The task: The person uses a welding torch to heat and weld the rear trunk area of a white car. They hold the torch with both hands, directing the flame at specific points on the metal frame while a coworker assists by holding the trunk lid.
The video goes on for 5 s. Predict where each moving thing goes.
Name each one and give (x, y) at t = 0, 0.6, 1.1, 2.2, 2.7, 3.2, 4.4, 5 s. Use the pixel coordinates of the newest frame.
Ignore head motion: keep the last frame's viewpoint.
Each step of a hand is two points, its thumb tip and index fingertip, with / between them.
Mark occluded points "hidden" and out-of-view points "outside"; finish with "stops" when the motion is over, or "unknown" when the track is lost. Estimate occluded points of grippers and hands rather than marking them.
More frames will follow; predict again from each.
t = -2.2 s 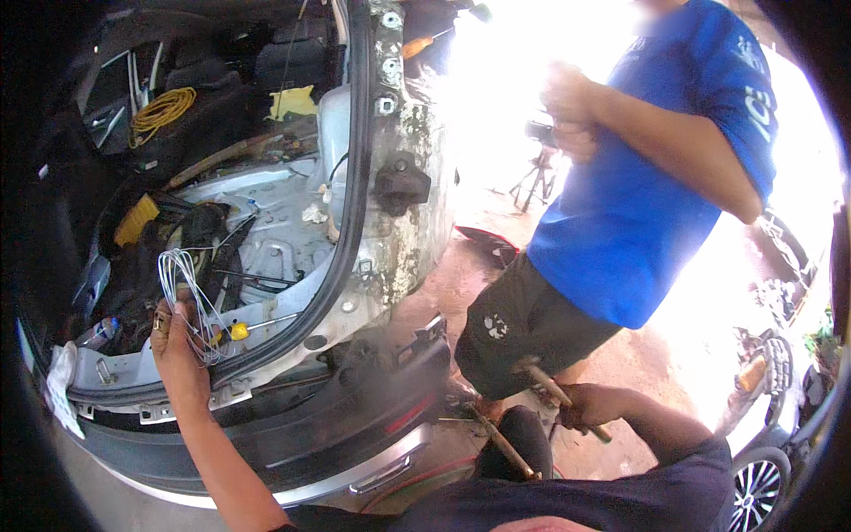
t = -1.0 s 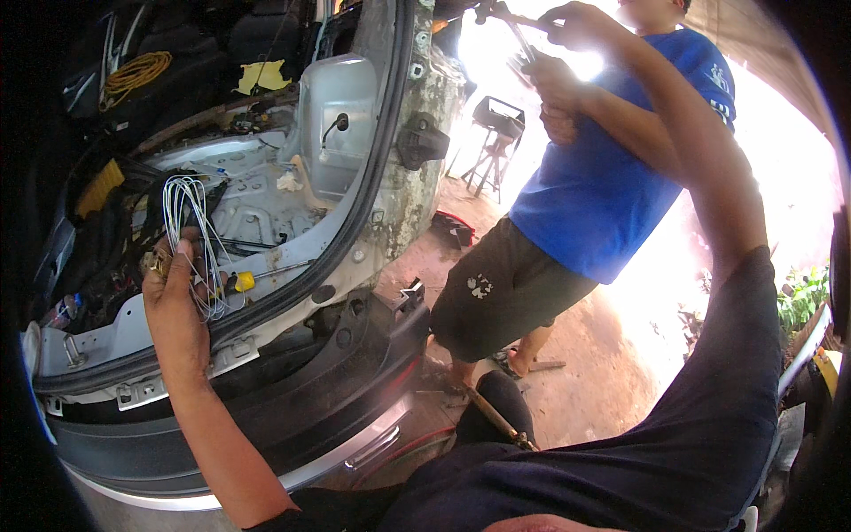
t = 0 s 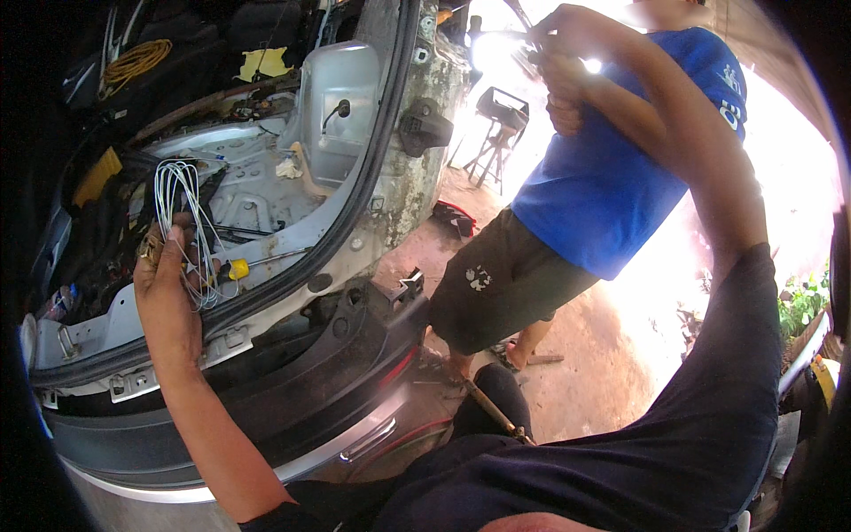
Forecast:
coil of silver welding wire: (185, 231) (183, 231) (183, 232) (174, 243) (170, 250) (176, 237) (183, 233) (188, 231)
small gold lighter: (146, 250) (146, 249) (144, 251) (139, 260) (133, 265) (136, 250) (145, 243) (153, 237)
wooden-handled hammer: (508, 36) (541, 8) (523, 7) (465, 44) hidden hidden (468, 89) (472, 101)
left hand: (172, 233)/(179, 220) (170, 232)/(180, 222) (170, 231)/(181, 220) (164, 235)/(171, 225) (155, 243)/(162, 233) (158, 232)/(168, 222) (170, 225)/(176, 217) (177, 219)/(182, 210)
right hand: (547, 38)/(537, 29) (559, 30)/(547, 17) (564, 34)/(550, 20) (476, 69)/(482, 62) (415, 43)/(405, 26) (419, 41)/(417, 20) (434, 4)/(430, 4) (428, 9)/(426, 6)

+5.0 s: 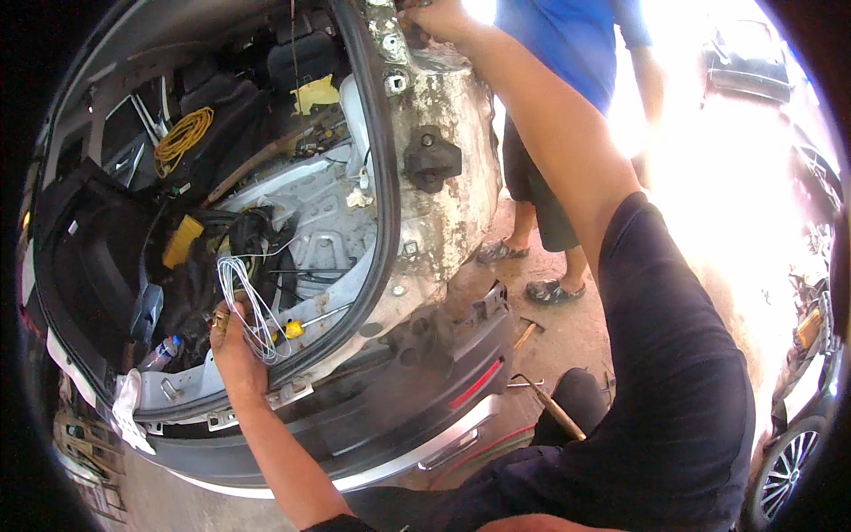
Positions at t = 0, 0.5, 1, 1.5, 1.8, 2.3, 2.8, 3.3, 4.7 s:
coil of silver welding wire: (247, 307) (244, 313) (249, 316) (252, 313) (251, 315) (253, 314) (231, 312) (266, 301) (282, 370)
small gold lighter: (219, 319) (216, 328) (219, 332) (218, 334) (218, 334) (220, 327) (198, 327) (239, 337) (362, 335)
wooden-handled hammer: (499, 96) (508, 106) hidden hidden hidden (549, 208) (616, 403) (600, 379) (600, 379)
brass welding torch: (557, 412) (557, 412) (557, 412) (557, 412) (557, 412) (557, 412) (557, 412) (553, 410) (532, 349)
left hand: (235, 301)/(240, 291) (234, 311)/(240, 301) (233, 314)/(239, 302) (234, 314)/(238, 304) (233, 316)/(238, 305) (236, 312)/(241, 300) (216, 316)/(221, 301) (260, 323)/(255, 308) (320, 317)/(375, 317)
right hand: (409, 14)/(408, 11) (424, 39)/(430, 15) (409, 37)/(408, 20) (420, 14)/(420, 1) (408, 27)/(413, 16) (525, 143)/(525, 127) (592, 373)/(601, 360) (573, 443)/(579, 412) (558, 444)/(560, 410)

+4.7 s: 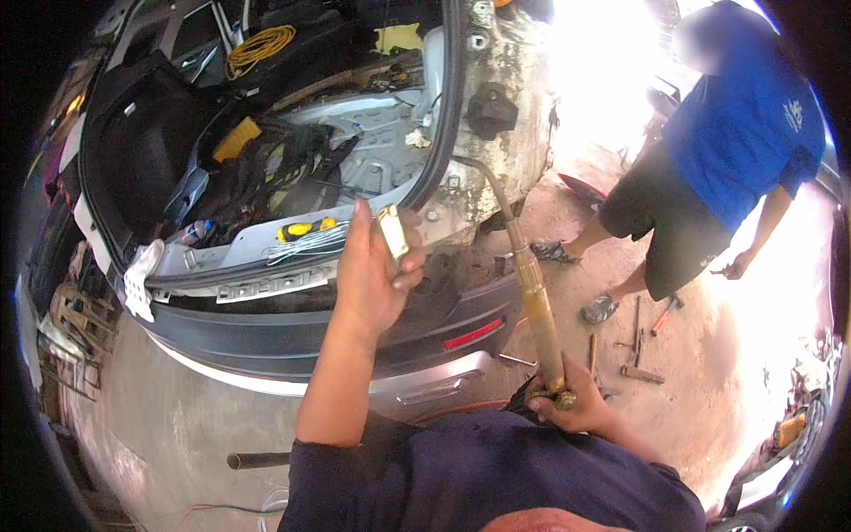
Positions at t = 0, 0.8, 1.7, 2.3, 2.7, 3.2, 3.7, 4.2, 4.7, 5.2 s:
coil of silver welding wire: (311, 245) (311, 245) (311, 245) (311, 245) (312, 180) (413, 35) (473, 33) hidden hidden hidden
small gold lighter: (392, 233) (401, 200) (401, 247) (313, 247) (285, 218) (370, 6) hidden hidden hidden hidden
brass welding torch: (535, 295) (485, 285) (451, 268) (541, 171) (600, 161) (657, 82) (630, 58) (611, 41) stops
left hand: (361, 206)/(409, 221) (375, 182)/(411, 191) (439, 257)/(462, 246) (331, 265)/(322, 215) (300, 194)/(295, 192) (400, 2)/(403, 11) outside outside outside outside
right hand: (530, 406)/(542, 375) (513, 408)/(520, 369) (499, 428)/(493, 376) (581, 343)/(596, 332) (648, 292)/(663, 292) (709, 226)/(716, 218) (701, 177)/(703, 170) (688, 163)/(691, 156) (681, 165)/(684, 158) (684, 172)/(684, 160)

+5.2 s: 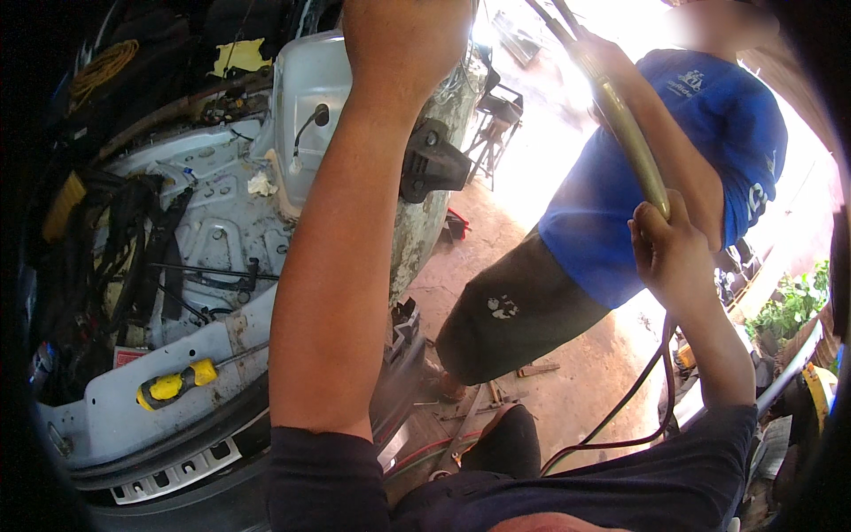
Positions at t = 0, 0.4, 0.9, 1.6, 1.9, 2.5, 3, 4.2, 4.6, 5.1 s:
right hand: (640, 228)/(644, 218) (640, 228)/(643, 219) (644, 229)/(647, 219) (649, 217)/(647, 204) (649, 211)/(651, 209) (650, 219)/(653, 215) (650, 215)/(652, 209) (648, 208)/(652, 206) (652, 214)/(655, 210) (647, 217)/(654, 215)

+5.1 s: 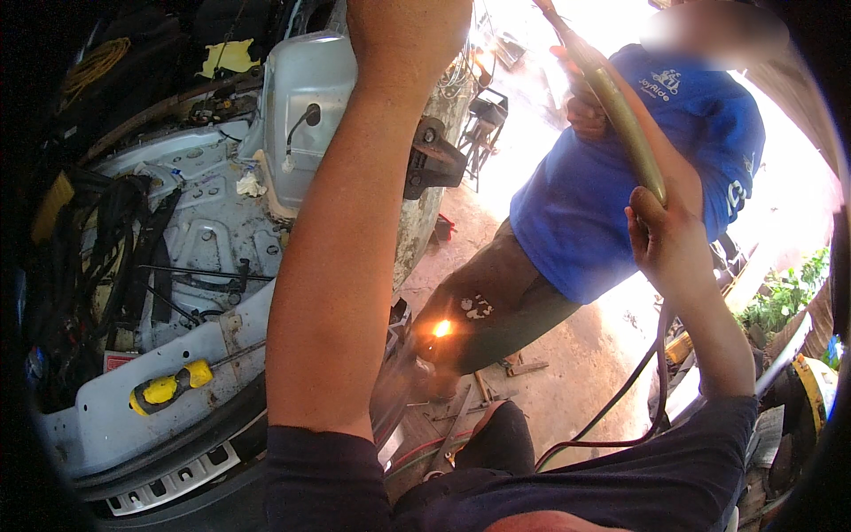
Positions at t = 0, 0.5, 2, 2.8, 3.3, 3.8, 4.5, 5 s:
right hand: (637, 212)/(643, 210) (641, 215)/(645, 212) (653, 195)/(633, 121) (663, 222)/(642, 159) (652, 190)/(628, 110) (654, 170)/(631, 98) (641, 184)/(621, 143) (649, 217)/(634, 179)

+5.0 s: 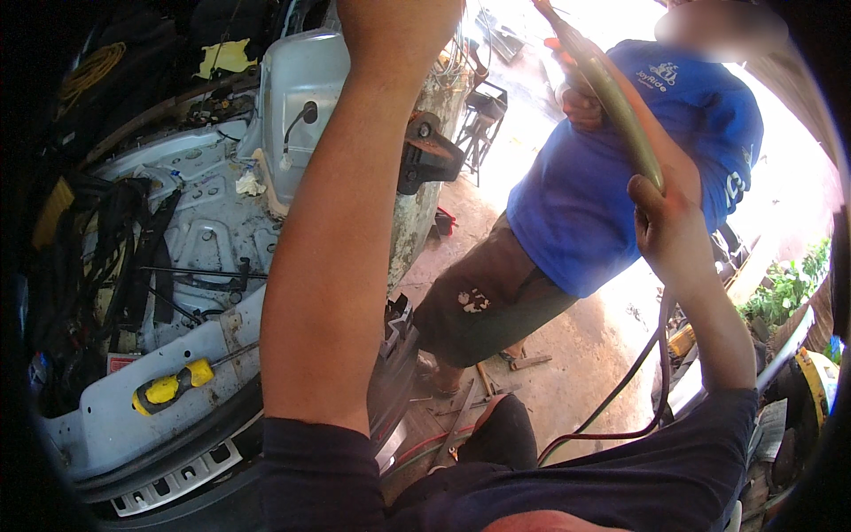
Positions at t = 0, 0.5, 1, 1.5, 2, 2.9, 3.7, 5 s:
coil of silver welding wire: (452, 64) (450, 61) (448, 55) outside (185, 358) (160, 282) (133, 359) (141, 348)
small gold lighter: hidden hidden hidden hidden (122, 396) hidden (95, 377) (106, 373)
brass welding torch: (600, 78) (601, 79) (591, 197) (472, 381) (459, 436) hidden hidden hidden
left hand: outside outside outside outside (117, 324)/(125, 313) (107, 300)/(109, 297) (98, 339)/(109, 346) (107, 334)/(107, 326)
right hand: (650, 209)/(634, 170) (646, 212)/(635, 185) (604, 327)/(606, 322) (524, 453)/(521, 444) (508, 471)/(498, 459) (491, 460)/(496, 458) (477, 426)/(484, 426) (453, 408)/(456, 384)

